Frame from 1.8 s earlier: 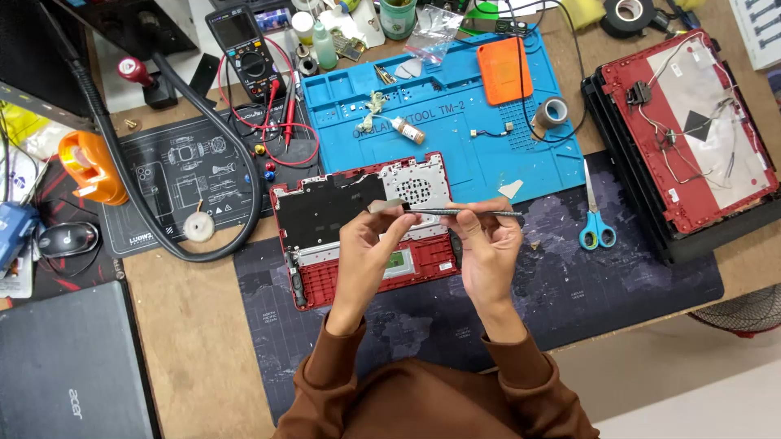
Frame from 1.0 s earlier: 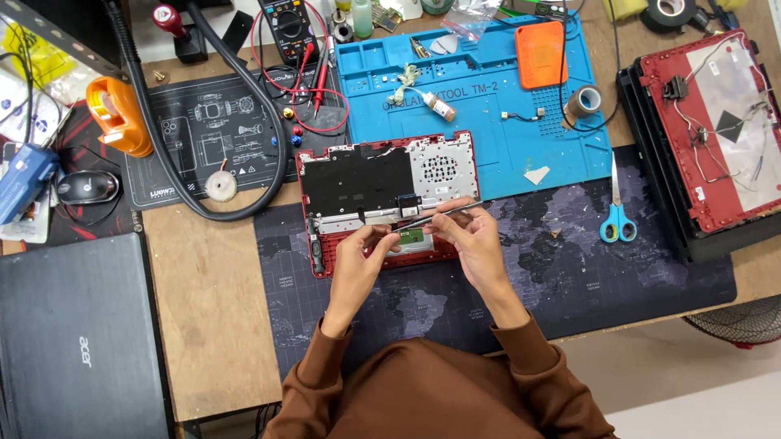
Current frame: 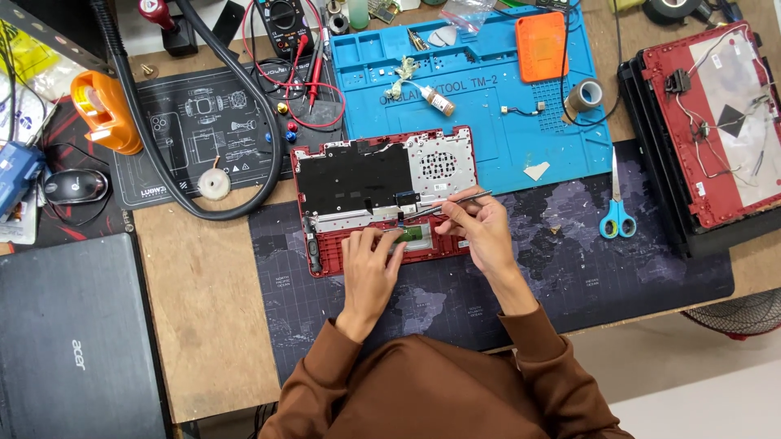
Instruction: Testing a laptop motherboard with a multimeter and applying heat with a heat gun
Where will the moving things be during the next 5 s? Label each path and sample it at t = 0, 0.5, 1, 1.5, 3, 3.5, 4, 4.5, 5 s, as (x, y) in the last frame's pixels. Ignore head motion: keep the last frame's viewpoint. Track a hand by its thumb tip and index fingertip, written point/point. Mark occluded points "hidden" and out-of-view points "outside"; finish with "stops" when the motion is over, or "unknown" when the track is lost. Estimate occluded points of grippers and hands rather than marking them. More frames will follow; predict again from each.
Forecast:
metal tweezers: (444, 207) (444, 208) (442, 209) (441, 209) (445, 208) (482, 197) (520, 170) (523, 178) (529, 187)
left hand: (403, 242)/(399, 236) (398, 246)/(397, 246) (398, 244)/(399, 241) (398, 244)/(398, 242) (402, 248)/(404, 233) (401, 247)/(405, 236) (404, 248)/(408, 238) (361, 227)/(349, 216) (322, 219)/(306, 217)
right hand: (445, 203)/(450, 199) (443, 207)/(447, 202) (439, 206)/(445, 202) (440, 206)/(444, 202) (439, 208)/(444, 202) (477, 194)/(472, 184) (519, 180)/(525, 164) (513, 183)/(517, 170) (454, 204)/(465, 179)

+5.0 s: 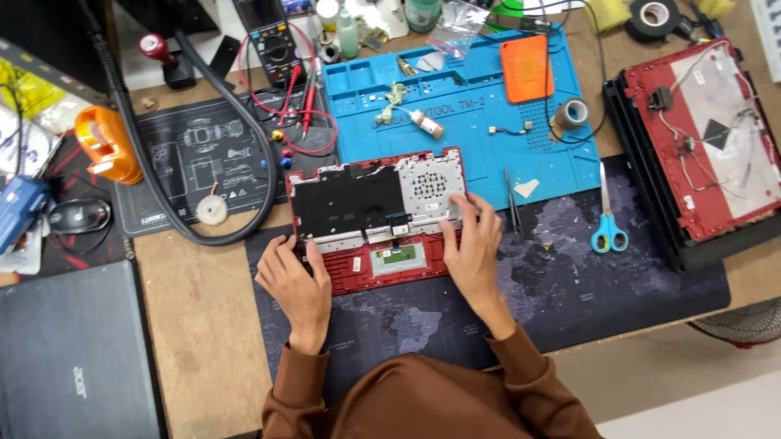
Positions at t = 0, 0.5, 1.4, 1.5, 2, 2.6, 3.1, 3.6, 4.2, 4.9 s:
metal tweezers: (511, 200) (511, 200) (511, 200) (511, 200) (511, 200) (511, 200) (511, 200) (511, 200) (511, 200) (494, 213)
red laptop palmrest with keyboard backplate: (378, 222) (378, 224) (373, 228) (372, 228) (375, 223) (519, 213) (671, 158) (685, 144) (678, 148) (678, 148)
left hand: (312, 243)/(297, 241) (302, 245)/(295, 245) (301, 259)/(298, 254) (301, 263)/(296, 256) (300, 255)/(300, 251) (511, 207)/(489, 163) (655, 82)/(671, 44) (674, 71)/(701, 38) (653, 129)/(662, 126) (469, 211)/(473, 211)
right hand: (442, 224)/(451, 199) (449, 220)/(450, 203) (455, 220)/(473, 191) (462, 219)/(481, 190) (481, 218)/(491, 193) (647, 232)/(640, 224) (770, 222)/(767, 226) (758, 206)/(763, 211) (552, 210)/(562, 206) (495, 224)/(500, 208)

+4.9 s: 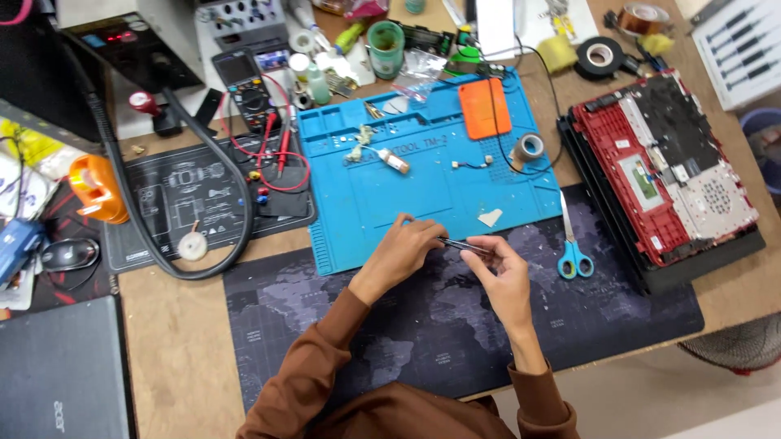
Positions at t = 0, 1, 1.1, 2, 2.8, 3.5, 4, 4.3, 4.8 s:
metal tweezers: (464, 245) (237, 29) (225, 5) outside hidden hidden hidden hidden hidden
small brown bottle with white cap: (393, 161) (393, 161) (393, 161) (393, 161) (393, 161) (393, 161) (393, 155) (384, 181) (354, 252)
left hand: (441, 243)/(445, 243) (275, 149)/(277, 146) (272, 149)/(275, 145) (274, 151)/(277, 147) (273, 151)/(275, 146) (277, 152)/(281, 149) (282, 153)/(285, 151) (313, 174)/(317, 171) (332, 249)/(346, 231)
right hand: (463, 255)/(468, 240) (244, 33)/(244, 27) (232, 8)/(232, 6) outside (244, 20)/(245, 14) (289, 136)/(291, 131) (387, 165)/(391, 149) (359, 194)/(366, 179) (357, 241)/(349, 230)

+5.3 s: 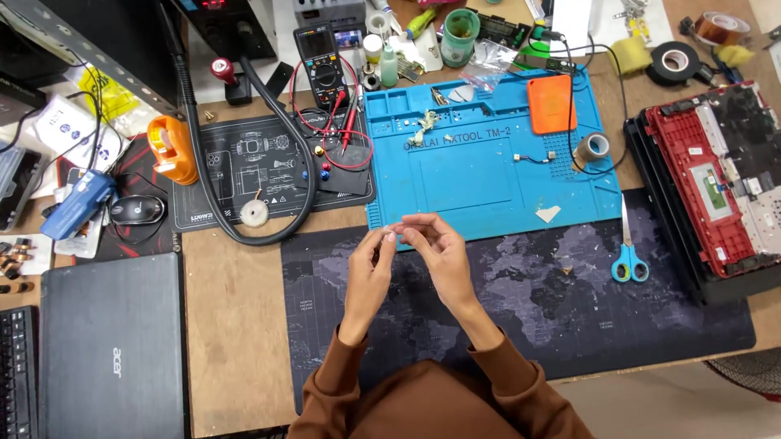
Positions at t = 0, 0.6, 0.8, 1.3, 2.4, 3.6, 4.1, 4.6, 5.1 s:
small brown bottle with white cap: (395, 235) (383, 248) (379, 247) (369, 251) (379, 245) (389, 239) (426, 168) (430, 86) (428, 87)
left hand: (391, 235)/(406, 224) (388, 243)/(402, 229) (385, 242)/(394, 230) (381, 237)/(392, 226) (389, 237)/(401, 228) (398, 235)/(407, 232) (412, 150)/(411, 129) (418, 140)/(415, 122) (358, 189)/(368, 177)
right hand: (401, 230)/(400, 217) (391, 240)/(387, 231) (392, 240)/(388, 228) (425, 222)/(407, 228) (403, 233)/(401, 225) (402, 228)/(394, 227) (409, 176)/(416, 157) (416, 88)/(420, 77) (380, 137)/(382, 114)

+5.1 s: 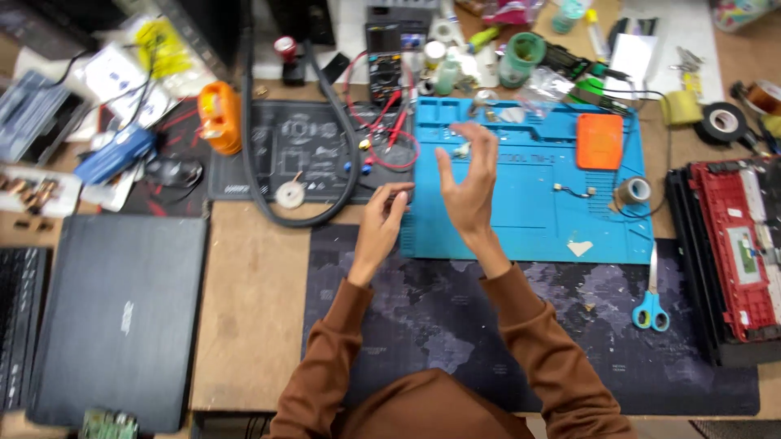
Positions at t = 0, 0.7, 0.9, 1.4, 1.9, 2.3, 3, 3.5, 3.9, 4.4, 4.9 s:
green laptop motherboard: (110, 426) (110, 426) (110, 426) outside (116, 431) (173, 353) (334, 237) (424, 222) (429, 218) stops
left hand: (404, 193)/(415, 183) (140, 369)/(147, 359) (143, 397)/(106, 394) outside outside/(84, 409) (208, 384)/(161, 315) (291, 241)/(259, 210) (380, 220)/(374, 188) (387, 222)/(379, 191) (397, 224)/(391, 192) (396, 221)/(395, 195)
right hand: (442, 146)/(450, 125) (153, 355)/(143, 344) (139, 392)/(125, 383) (131, 417)/(115, 403) (134, 429)/(96, 373) (224, 350)/(171, 305) (371, 259)/(365, 206) (457, 245)/(466, 194) (477, 222)/(489, 186) (495, 213)/(497, 187) (435, 145)/(433, 143)

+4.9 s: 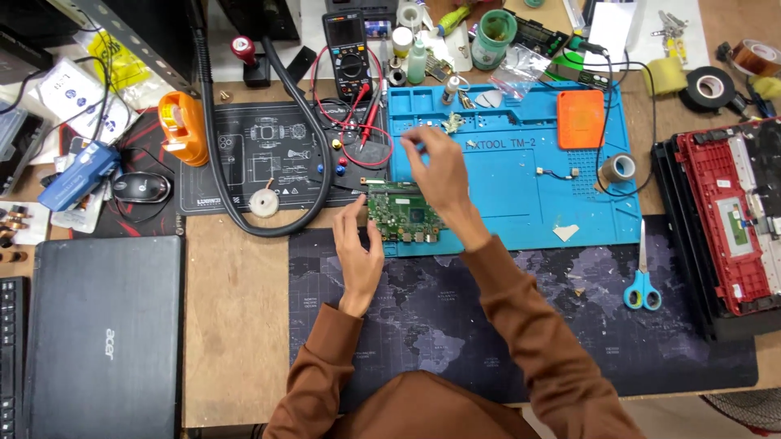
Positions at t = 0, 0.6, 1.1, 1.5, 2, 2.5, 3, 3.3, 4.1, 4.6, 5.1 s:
red and black multimeter probes: (370, 117) (370, 117) (370, 103) (372, 102) (368, 98) (338, 41) (334, 185) (331, 183) (336, 185) (336, 190) (361, 273)
left hand: (370, 221)/(365, 195) (352, 178)/(362, 164) (349, 178)/(357, 162) (348, 177)/(357, 162) (348, 178)/(359, 164) (348, 178)/(352, 164) (317, 178)/(333, 179) (317, 176)/(332, 180) (323, 176)/(335, 175) (318, 178)/(332, 179) (353, 247)/(373, 237)
right hand: (401, 140)/(399, 138) (360, 118)/(363, 114) (363, 119)/(371, 90) (352, 113)/(374, 88) (359, 108)/(370, 81) (349, 61)/(336, 46) (332, 123)/(324, 115) (348, 50)/(354, 19) (350, 46)/(349, 31) (384, 139)/(372, 133) (390, 270)/(377, 263)

